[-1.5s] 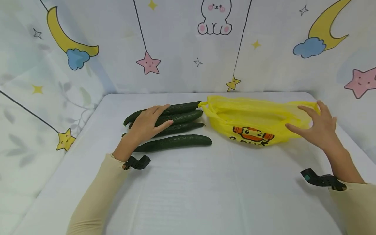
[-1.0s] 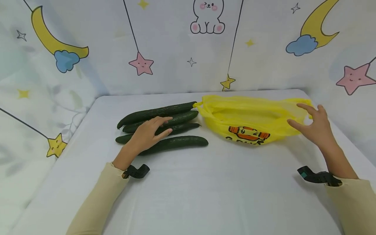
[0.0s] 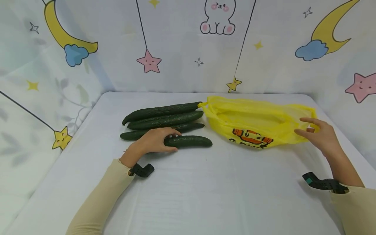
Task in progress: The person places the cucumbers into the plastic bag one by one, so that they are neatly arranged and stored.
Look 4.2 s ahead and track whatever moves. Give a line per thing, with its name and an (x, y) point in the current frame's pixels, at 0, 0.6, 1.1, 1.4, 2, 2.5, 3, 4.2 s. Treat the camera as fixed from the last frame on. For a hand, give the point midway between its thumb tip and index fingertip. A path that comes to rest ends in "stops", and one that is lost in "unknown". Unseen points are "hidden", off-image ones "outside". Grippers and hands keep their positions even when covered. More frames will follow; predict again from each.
curved dark green cucumber: (172, 141) (172, 141) (172, 140) (170, 139) (171, 138) (175, 137) (186, 133) (223, 122)
left hand: (180, 144) (178, 143) (179, 143) (179, 142) (179, 141) (184, 141) (194, 136) (229, 124)

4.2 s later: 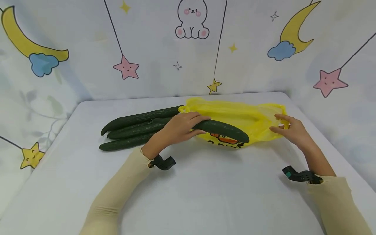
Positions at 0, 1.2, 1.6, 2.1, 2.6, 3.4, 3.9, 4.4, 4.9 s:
curved dark green cucumber: (203, 125) (231, 119) (235, 119) (234, 119) (231, 118) (228, 118) stops
left hand: (208, 127) (236, 120) (240, 120) (239, 119) (237, 119) (235, 119) (233, 122) stops

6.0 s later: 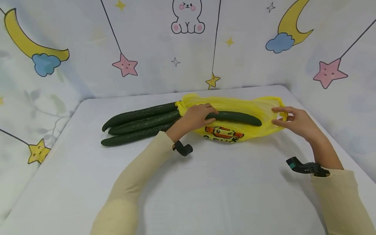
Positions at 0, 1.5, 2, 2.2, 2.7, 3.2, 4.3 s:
left hand: (218, 118) (184, 121) (170, 125) (166, 128) (162, 132) stops

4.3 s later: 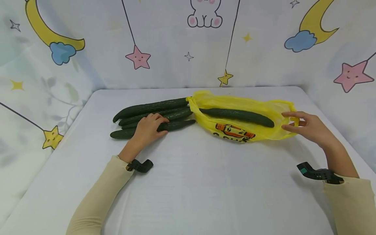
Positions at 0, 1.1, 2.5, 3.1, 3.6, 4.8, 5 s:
tapered dark green cucumber: (153, 129) (154, 125) (174, 124) (195, 116) (214, 119) (254, 113) (257, 116)
left hand: (168, 127) (166, 124) (188, 126) (211, 120) (229, 122) (265, 116) (268, 119)

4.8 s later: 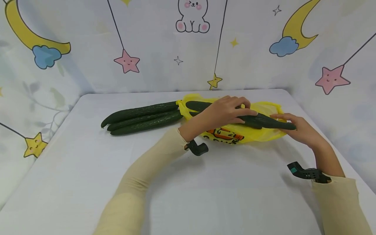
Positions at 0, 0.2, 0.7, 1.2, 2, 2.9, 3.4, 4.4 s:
tapered dark green cucumber: (241, 116) (244, 118) (239, 121) (235, 120) (234, 118) (233, 122) (231, 125) (230, 125)
left hand: (252, 119) (255, 121) (251, 125) (247, 123) (247, 119) (245, 124) (240, 128) (225, 126)
right hand: (276, 122) (276, 122) (277, 122) (281, 121) (286, 117) (288, 115) (284, 117) (281, 118)

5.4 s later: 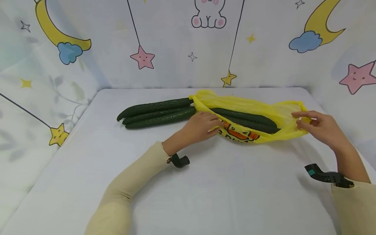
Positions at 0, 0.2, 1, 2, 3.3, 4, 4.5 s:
glossy dark green cucumber: (160, 119) (160, 119) (160, 119) (160, 120) (164, 119) (171, 119) (178, 117)
left hand: (222, 128) (214, 126) (184, 121) (170, 119) (175, 120) (181, 121) (188, 118)

